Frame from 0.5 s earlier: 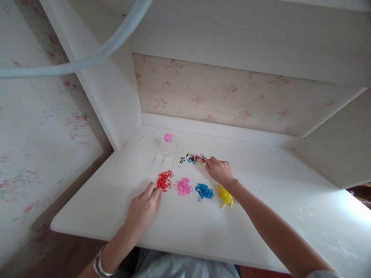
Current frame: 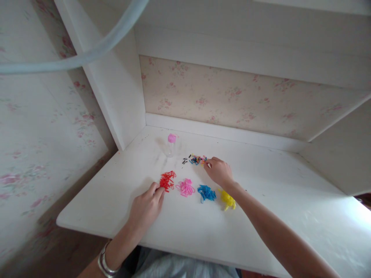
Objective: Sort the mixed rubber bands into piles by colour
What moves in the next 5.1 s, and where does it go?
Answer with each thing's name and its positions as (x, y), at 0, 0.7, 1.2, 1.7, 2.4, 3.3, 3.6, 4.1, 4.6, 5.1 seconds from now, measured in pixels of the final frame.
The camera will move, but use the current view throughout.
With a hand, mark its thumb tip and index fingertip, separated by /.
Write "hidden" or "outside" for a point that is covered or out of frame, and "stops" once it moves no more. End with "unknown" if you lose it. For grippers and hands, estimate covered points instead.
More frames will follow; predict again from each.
pink rubber band: (205, 162) (182, 178) hidden hidden hidden hidden hidden hidden hidden hidden
pink rubber band: hidden hidden hidden hidden hidden (210, 159) (216, 159) (190, 181) hidden hidden
left hand: (163, 193)/(163, 193) (166, 195)/(168, 193) (175, 186)/(182, 178) (175, 187)/(177, 187) (170, 192)/(173, 192) (167, 213)/(171, 212) (166, 214)/(171, 213) (167, 214)/(174, 213) (169, 210)/(174, 208) (201, 172)/(201, 174)
right hand: (206, 164)/(205, 166) (187, 177)/(182, 182) (216, 220)/(210, 222) (219, 224)/(212, 225) (224, 203)/(216, 203) (213, 159)/(212, 160) (218, 158)/(217, 159) (194, 181)/(191, 184) (210, 189)/(204, 192) (245, 227)/(235, 224)

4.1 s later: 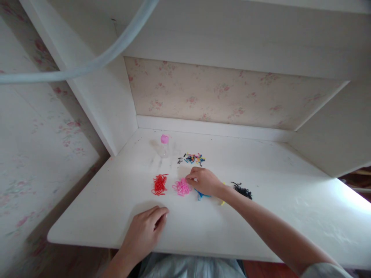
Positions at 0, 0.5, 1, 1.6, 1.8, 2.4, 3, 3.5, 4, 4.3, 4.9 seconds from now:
pink rubber band: hidden hidden hidden hidden (199, 157) (189, 172) (180, 183) hidden hidden hidden hidden
pink rubber band: hidden hidden hidden hidden hidden hidden hidden hidden (199, 157) (200, 156) (186, 179)
left hand: (164, 216)/(171, 214) (166, 212)/(171, 209) (196, 170)/(196, 172) (202, 160)/(199, 161) (202, 160)/(199, 161) (188, 172)/(188, 174) (177, 183)/(177, 188) (163, 208)/(166, 208) (162, 209)/(167, 210) stops
right hand: (190, 180)/(187, 183) (205, 186)/(200, 190) (241, 219)/(232, 218) (241, 222)/(231, 218) (241, 222)/(232, 219) (238, 221)/(229, 218) (234, 219)/(226, 218) (213, 164)/(209, 165) (198, 157)/(198, 158) (201, 156)/(201, 159) (190, 178)/(187, 181)

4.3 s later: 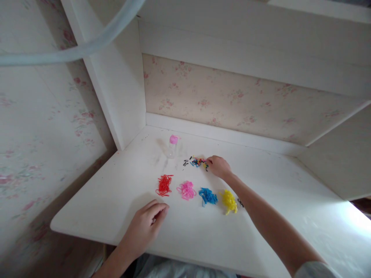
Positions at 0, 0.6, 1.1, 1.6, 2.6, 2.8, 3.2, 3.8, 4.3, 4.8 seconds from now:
pink rubber band: (206, 161) (193, 183) hidden hidden hidden hidden hidden hidden hidden hidden
left hand: (167, 210)/(170, 214) (168, 212)/(171, 214) (170, 210)/(173, 212) (200, 174)/(201, 177) (205, 162)/(204, 157) (205, 161)/(204, 157) (208, 160)/(206, 160) (206, 158)/(205, 159) (205, 161)/(203, 162) (204, 162)/(204, 163)
right hand: (208, 161)/(207, 164) (197, 183)/(194, 185) (210, 194)/(203, 196) (242, 227)/(234, 225) (246, 231)/(235, 226) (246, 231)/(235, 226) (246, 229)/(235, 225) stops

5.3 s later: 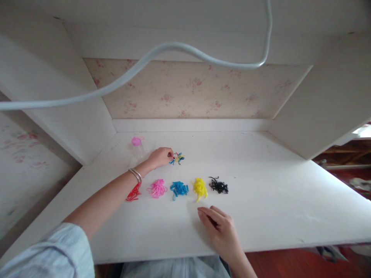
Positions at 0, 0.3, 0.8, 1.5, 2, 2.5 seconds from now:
pink rubber band: (173, 155) (173, 156) (174, 158) (173, 158) (160, 180) (153, 182)
left hand: (172, 158)/(173, 157) (172, 158)/(174, 157) (174, 161)/(174, 159) (174, 160)/(174, 161) (159, 178)/(160, 180) (151, 182)/(153, 184)

